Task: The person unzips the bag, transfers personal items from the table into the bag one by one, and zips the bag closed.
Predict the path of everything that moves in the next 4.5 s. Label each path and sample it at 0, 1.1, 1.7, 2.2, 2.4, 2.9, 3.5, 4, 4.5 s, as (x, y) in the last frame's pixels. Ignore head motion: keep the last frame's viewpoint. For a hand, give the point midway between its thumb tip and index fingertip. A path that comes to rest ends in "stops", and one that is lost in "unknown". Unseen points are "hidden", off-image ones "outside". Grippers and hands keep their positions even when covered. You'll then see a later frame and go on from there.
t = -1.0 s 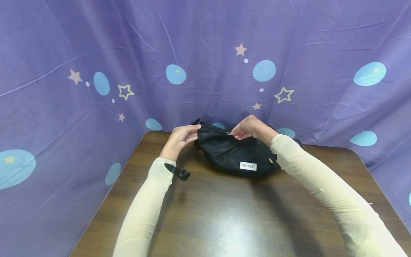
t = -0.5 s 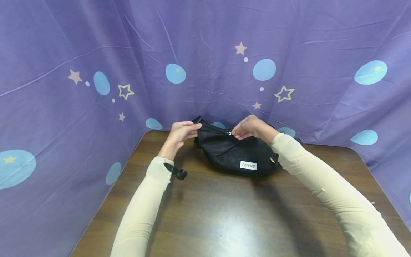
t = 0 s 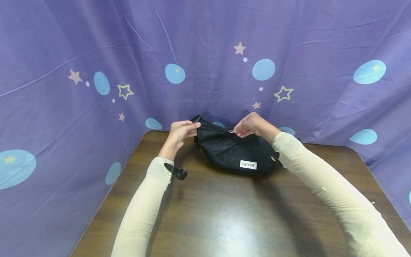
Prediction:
black waist bag with white label: (236, 149) (238, 149) (239, 149) (240, 149) (241, 149) (243, 149) stops
right hand: (229, 131) (238, 129) (245, 129) (250, 128) (254, 127) (264, 128) (272, 128) (280, 130) (284, 129)

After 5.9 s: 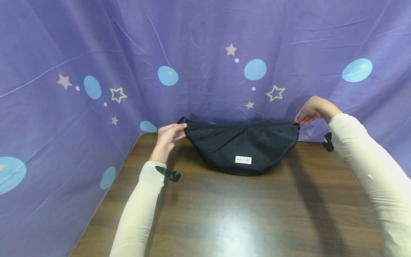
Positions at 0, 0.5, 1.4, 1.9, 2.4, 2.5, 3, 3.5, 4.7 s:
left hand: (180, 125) (181, 124) (187, 125) (187, 131) (189, 133) (189, 133) (191, 132) (192, 132) (186, 126)
right hand: (290, 123) (291, 124) (290, 132) (287, 141) (285, 139) (286, 137) (284, 127) (281, 126) (289, 122)

